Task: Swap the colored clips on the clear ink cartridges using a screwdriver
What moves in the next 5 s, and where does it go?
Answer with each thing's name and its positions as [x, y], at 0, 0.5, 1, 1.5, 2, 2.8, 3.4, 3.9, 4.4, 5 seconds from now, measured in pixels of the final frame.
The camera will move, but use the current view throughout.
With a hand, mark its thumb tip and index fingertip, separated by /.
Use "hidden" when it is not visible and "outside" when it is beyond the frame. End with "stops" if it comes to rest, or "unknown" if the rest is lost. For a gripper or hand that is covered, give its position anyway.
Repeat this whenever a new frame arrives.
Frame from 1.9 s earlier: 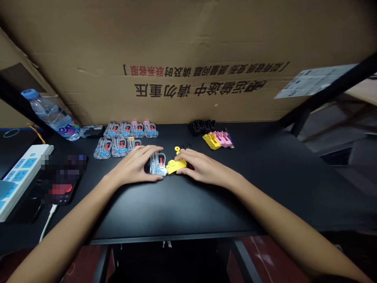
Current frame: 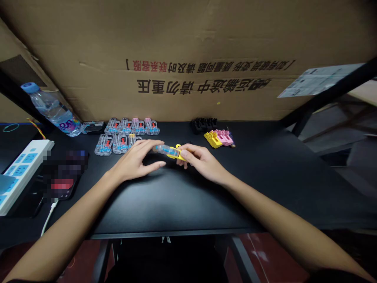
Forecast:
clear cartridge with yellow tip: [163, 149] [166, 144] [166, 141] [166, 140] [165, 139] [167, 138] [159, 148] [166, 140] [166, 147] [166, 144]
yellow plastic clip: [177, 155] [175, 150] [175, 148] [182, 145] [175, 148] [179, 145] [172, 152] [181, 142] [175, 154] [175, 151]
left hand: [163, 163]/[164, 145] [170, 156]/[170, 156] [171, 159]/[164, 163] [162, 150]/[155, 159] [168, 158]/[159, 163] [166, 156]/[159, 162] [170, 163]/[161, 167] [167, 160]/[160, 164] [170, 166]/[160, 170] [170, 165]/[160, 169]
right hand: [178, 150]/[175, 159] [174, 152]/[176, 163] [174, 151]/[181, 162] [186, 140]/[188, 151] [176, 154]/[180, 158] [179, 151]/[180, 155] [177, 157]/[179, 157] [179, 151]/[181, 155] [175, 161]/[186, 164] [171, 162]/[178, 166]

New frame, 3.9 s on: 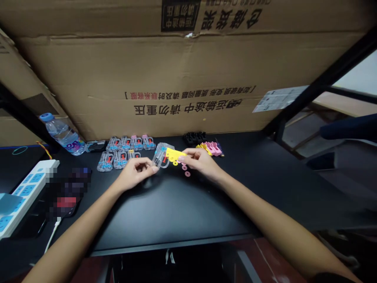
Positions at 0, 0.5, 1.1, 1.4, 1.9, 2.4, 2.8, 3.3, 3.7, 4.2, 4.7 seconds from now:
clear cartridge with yellow tip: [161, 154] [161, 160] [162, 158] [160, 156] [158, 165] [157, 161] [162, 149] [163, 145] [167, 144] [159, 146] [174, 141]
yellow plastic clip: [174, 156] [170, 166] [170, 164] [167, 163] [164, 171] [162, 164] [167, 150] [168, 146] [172, 145] [164, 146] [179, 143]
left hand: [163, 172]/[157, 176] [166, 177]/[158, 182] [166, 176]/[158, 181] [165, 173]/[157, 180] [161, 172]/[150, 185] [156, 167]/[148, 179] [155, 165]/[147, 178] [156, 167]/[146, 179] [157, 168]/[147, 180] [158, 169]/[148, 180] [152, 163]/[150, 167]
right hand: [173, 163]/[176, 167] [170, 172]/[181, 175] [166, 174]/[174, 177] [166, 170]/[178, 177] [166, 172]/[179, 183] [165, 186]/[157, 179] [165, 175]/[159, 158] [168, 168]/[163, 154] [171, 164]/[167, 151] [166, 167]/[160, 152] [185, 151]/[182, 144]

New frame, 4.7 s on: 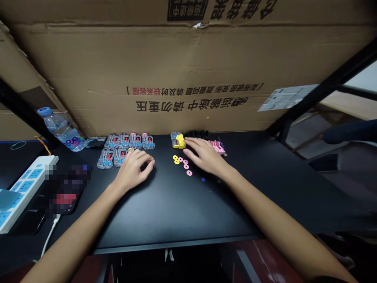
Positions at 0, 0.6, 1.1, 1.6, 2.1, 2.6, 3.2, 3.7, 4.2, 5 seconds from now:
yellow plastic clip: [205, 148] [203, 146] [166, 174] [165, 173] [162, 173] [162, 170] [161, 174] [163, 175] [164, 175] [166, 164]
left hand: [153, 161]/[151, 165] [156, 169]/[157, 169] [162, 170]/[163, 160] [169, 187]/[169, 160] [168, 186]/[168, 164] [168, 184]/[167, 163] [167, 186]/[168, 164] [169, 187]/[170, 165] [169, 187]/[171, 166] [168, 179]/[165, 154]
right hand: [187, 149]/[184, 142] [203, 142]/[207, 149] [165, 169]/[167, 174] [178, 163]/[176, 163] [176, 168]/[174, 169] [177, 168]/[171, 169] [166, 168]/[163, 171] [165, 172]/[168, 172] [165, 173]/[171, 165] [168, 171]/[168, 168]

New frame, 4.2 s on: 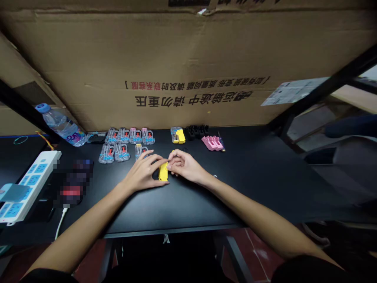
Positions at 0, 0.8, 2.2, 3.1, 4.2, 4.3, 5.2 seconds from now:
yellow plastic clip: [163, 171] [165, 162] [160, 165] [162, 167] [166, 169] [165, 169] [178, 158]
clear cartridge with yellow tip: [141, 150] [141, 150] [141, 150] [141, 150] [144, 156] [143, 155] [154, 159]
left hand: [168, 181]/[170, 162] [167, 175]/[165, 151] [165, 175]/[164, 155] [167, 177]/[167, 157] [140, 149]/[147, 148] [138, 150]/[145, 148] [159, 167]/[159, 150]
right hand: [164, 169]/[170, 160] [167, 167]/[167, 164] [164, 165]/[163, 165] [162, 168]/[167, 165] [173, 170]/[161, 167] [171, 169]/[163, 166] [177, 156]/[173, 155]

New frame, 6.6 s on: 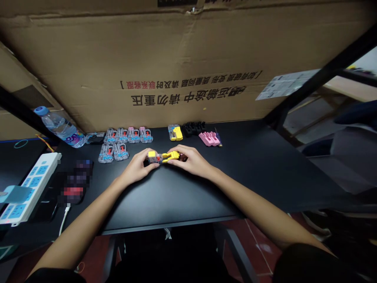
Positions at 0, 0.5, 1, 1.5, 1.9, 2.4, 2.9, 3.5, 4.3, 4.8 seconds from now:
yellow plastic clip: [171, 156] [170, 156] [170, 155] [169, 157] [169, 157] [168, 157] [169, 161] [164, 165] [166, 157] [165, 155]
clear cartridge with yellow tip: [154, 158] [156, 159] [156, 158] [155, 157] [155, 157] [155, 158] [156, 163] [156, 171] [161, 150] [158, 149]
right hand: [168, 162]/[168, 155] [167, 163]/[167, 155] [164, 162]/[164, 158] [165, 162]/[164, 159] [164, 163]/[165, 161] [163, 163]/[163, 160] [166, 166]/[163, 159] [163, 166]/[157, 153] [164, 162]/[164, 161] [165, 158]/[169, 163]

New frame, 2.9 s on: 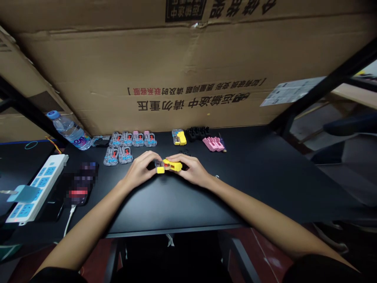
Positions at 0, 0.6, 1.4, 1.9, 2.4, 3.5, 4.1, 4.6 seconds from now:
yellow plastic clip: [173, 166] [168, 169] [171, 161] [170, 160] [172, 152] [175, 151] [167, 163] [165, 154]
clear cartridge with yellow tip: [160, 167] [160, 175] [165, 154] [162, 153] [161, 148] [164, 148] [163, 157] [159, 152]
left hand: [161, 167]/[162, 163] [162, 162]/[166, 165] [168, 165]/[166, 166] [166, 163]/[161, 168] [160, 156]/[157, 163] [161, 156]/[158, 166] [164, 163]/[154, 172] [159, 160]/[158, 163]
right hand: [170, 170]/[167, 163] [167, 171]/[162, 157] [168, 167]/[168, 166] [169, 163]/[173, 168] [175, 155]/[177, 162] [178, 153]/[182, 164] [170, 164]/[178, 171] [169, 172]/[162, 166]

